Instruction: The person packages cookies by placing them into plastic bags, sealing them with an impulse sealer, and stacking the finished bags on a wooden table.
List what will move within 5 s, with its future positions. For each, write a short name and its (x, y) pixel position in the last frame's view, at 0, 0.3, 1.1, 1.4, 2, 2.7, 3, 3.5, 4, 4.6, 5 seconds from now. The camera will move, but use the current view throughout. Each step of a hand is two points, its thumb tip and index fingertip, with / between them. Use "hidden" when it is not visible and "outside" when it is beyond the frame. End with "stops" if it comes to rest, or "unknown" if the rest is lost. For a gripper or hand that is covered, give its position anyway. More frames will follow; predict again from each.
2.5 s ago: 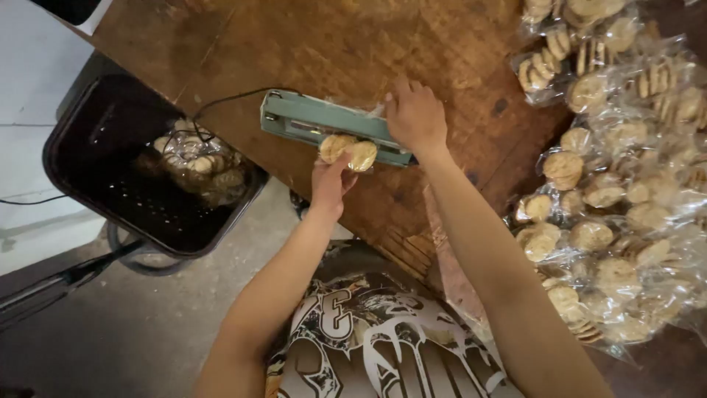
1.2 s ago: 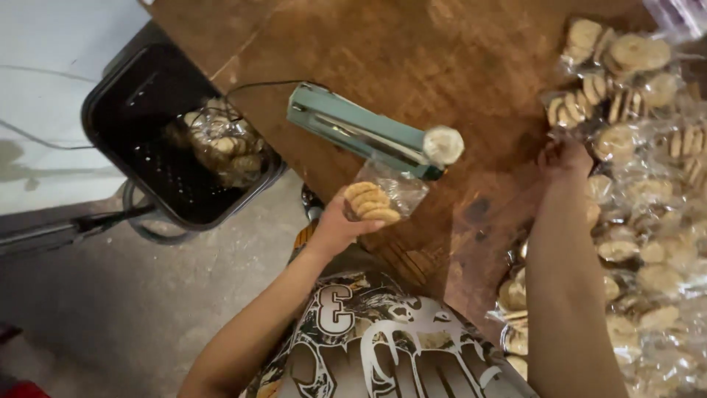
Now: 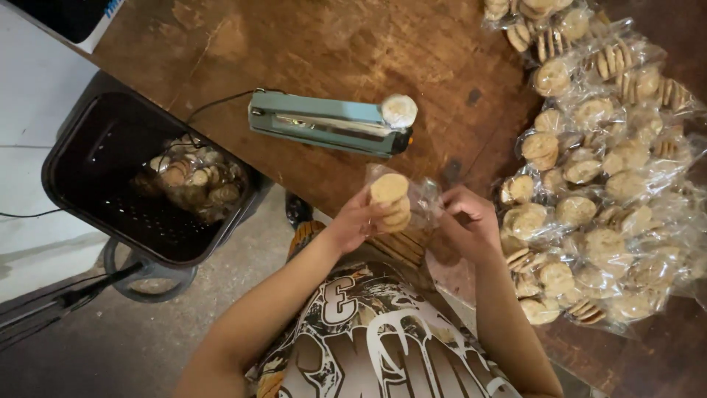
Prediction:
clear bag of cookies: (393, 201) (376, 206) (323, 143) (327, 143) (326, 143) (329, 136) (344, 146) (311, 183) (197, 203) hidden hidden
left hand: (384, 206)/(390, 189) (382, 207)/(382, 185) (320, 142)/(307, 138) (323, 142)/(311, 142) (321, 145)/(312, 147) (336, 141)/(316, 139) (350, 145)/(335, 135) (315, 196)/(308, 174) (214, 218)/(201, 204) (374, 221)/(376, 204) (380, 221)/(379, 211)
right hand: (435, 212)/(447, 217) (401, 204)/(400, 175) (390, 103)/(380, 89) (381, 96)/(377, 84) (375, 97)/(376, 85) (378, 90)/(381, 85) (440, 115)/(446, 105) (409, 219)/(409, 212) (402, 185)/(401, 179) (443, 176)/(447, 167) (541, 15)/outside

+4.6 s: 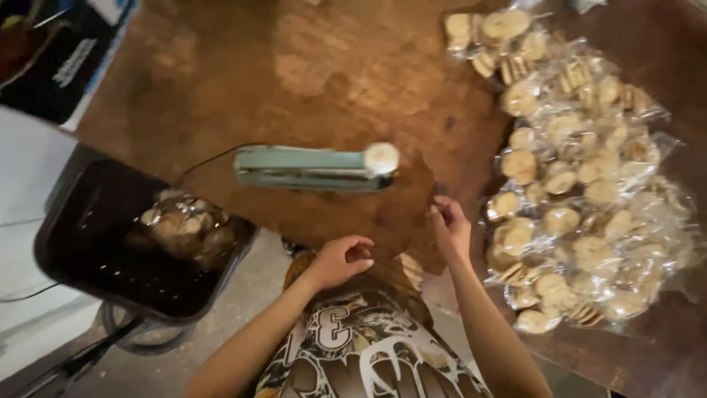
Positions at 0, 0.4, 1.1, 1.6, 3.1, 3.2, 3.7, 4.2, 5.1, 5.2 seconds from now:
clear bag of cookies: hidden hidden hidden hidden (422, 220) (407, 233) (398, 234) (391, 228) (392, 235) (393, 225)
clear bag of cookies: hidden hidden hidden (450, 182) hidden (432, 225) stops
clear bag of cookies: (460, 31) (460, 31) (471, 55) (417, 161) (406, 193) stops
clear bag of cookies: hidden hidden hidden (495, 137) (482, 155) stops
left hand: (370, 264)/(371, 246) (376, 262)/(374, 251) (356, 250)/(347, 234) (367, 236)/(363, 219) (387, 223)/(391, 209) (377, 212)/(398, 208) (376, 216)/(406, 219) (370, 217)/(388, 207) (389, 234)/(382, 209) (389, 222)/(377, 206)
right hand: (433, 210)/(436, 200) (507, 52)/(529, 29) (478, 51)/(497, 28) (428, 165)/(435, 140) (462, 215)/(459, 217) (449, 220)/(449, 220) (416, 234)/(415, 232) (414, 251)/(414, 249) (402, 219)/(396, 209) (404, 206)/(394, 193)

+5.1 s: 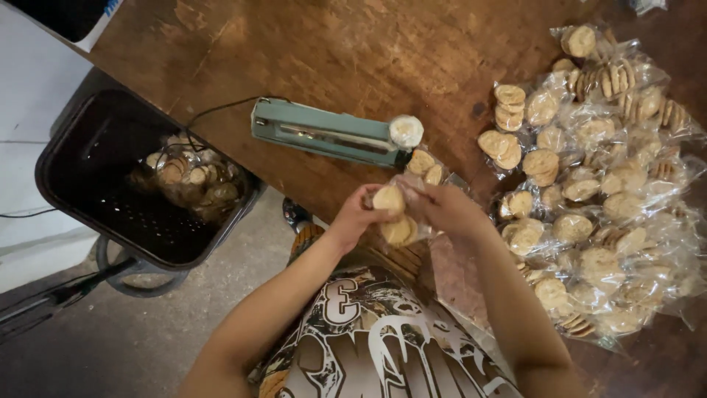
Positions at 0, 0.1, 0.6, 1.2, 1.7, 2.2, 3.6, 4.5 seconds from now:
clear bag of cookies: (394, 214) (397, 205) (342, 155) (335, 158) (336, 159) (335, 161) (282, 197) hidden
clear bag of cookies: (444, 203) (444, 203) (444, 203) (444, 203) (444, 203) (444, 203) (444, 203) (410, 207)
left hand: (392, 213)/(387, 187) (393, 202)/(382, 184) (335, 158)/(315, 158) (328, 154)/(312, 158) (330, 156)/(315, 159) (330, 159)/(317, 163) (282, 201)/(260, 191) (383, 197)/(415, 208)
right hand: (408, 199)/(402, 188) (411, 186)/(402, 172) (409, 100)/(403, 81) (371, 101)/(374, 95) (377, 101)/(380, 94) (376, 106)/(379, 99) (466, 185)/(479, 178) (435, 219)/(438, 218)

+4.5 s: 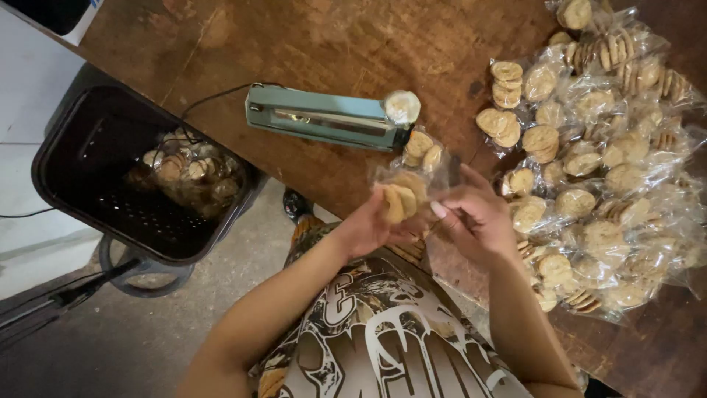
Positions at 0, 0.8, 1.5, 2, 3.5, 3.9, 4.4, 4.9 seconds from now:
clear bag of cookies: (404, 196) (386, 190) (375, 206) (384, 203) (346, 150) (324, 144) stops
left hand: (379, 186)/(413, 196) (368, 189)/(384, 184) (369, 189)/(383, 183) (380, 200)/(386, 170) (341, 150)/(329, 144) (318, 139)/(309, 137) (324, 140)/(319, 138) (322, 141)/(317, 141)
right hand: (432, 206)/(435, 206) (415, 202)/(404, 204) (413, 205)/(409, 210) (410, 200)/(401, 190) (458, 88)/(458, 71) (371, 90)/(366, 75) (380, 87)/(384, 71) (379, 88)/(382, 83)

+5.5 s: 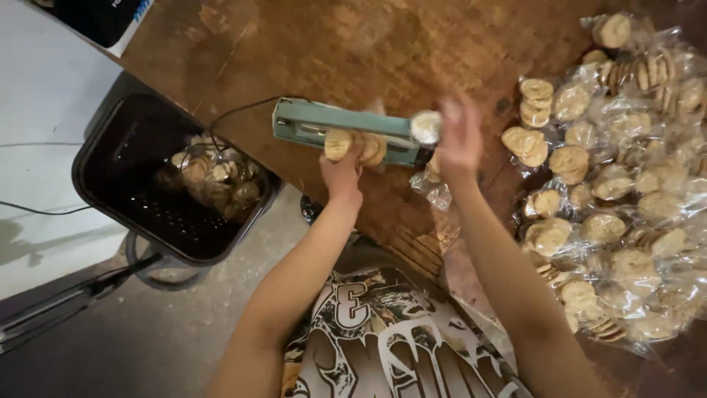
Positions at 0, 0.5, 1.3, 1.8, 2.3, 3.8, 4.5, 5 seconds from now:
clear bag of cookies: (355, 146) (388, 199) hidden hidden hidden hidden hidden hidden
clear bag of cookies: (434, 178) (434, 178) (450, 171) (403, 205) (409, 208) (371, 146) stops
left hand: (359, 143)/(343, 143) (390, 207)/(388, 189) (321, 198)/(323, 193) (386, 202)/(391, 192) (379, 204)/(387, 193) (352, 148)/(347, 143) (352, 151)/(355, 155) (361, 153)/(364, 157)
right hand: (446, 113)/(452, 95) (425, 208)/(414, 201) (450, 185)/(453, 186) (458, 209)/(458, 208) (428, 222)/(428, 219) (435, 109)/(431, 90) (415, 98)/(419, 85) (416, 99)/(420, 91)

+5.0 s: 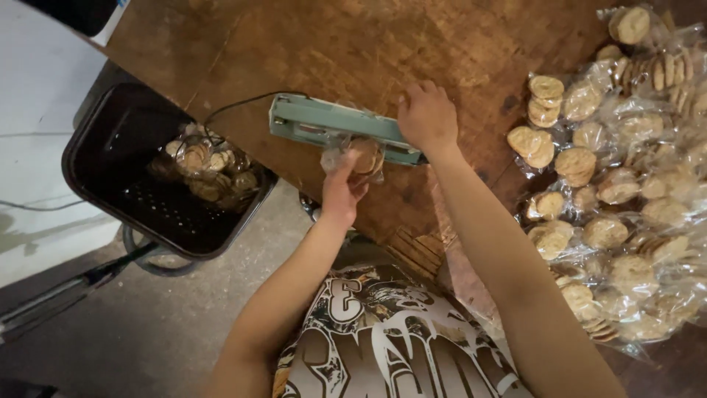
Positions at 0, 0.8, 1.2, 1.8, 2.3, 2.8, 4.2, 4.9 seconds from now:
clear bag of cookies: (359, 157) (395, 193) (291, 197) hidden hidden hidden hidden hidden
clear bag of cookies: (531, 146) (531, 146) (531, 146) (461, 156) (439, 181) (391, 216) (402, 180) (360, 154)
left hand: (350, 157)/(354, 160) (394, 205)/(384, 176) (288, 214)/(289, 201) (286, 194)/(286, 194) (357, 209)/(358, 203) (387, 216)/(397, 197) (402, 176)/(393, 160) (354, 153)/(353, 149)
right hand: (403, 99)/(408, 90) (439, 206)/(419, 198) (472, 163)/(479, 156) (481, 147)/(507, 138) (449, 165)/(454, 165) (432, 208)/(435, 206) (471, 141)/(484, 113) (412, 99)/(412, 87)

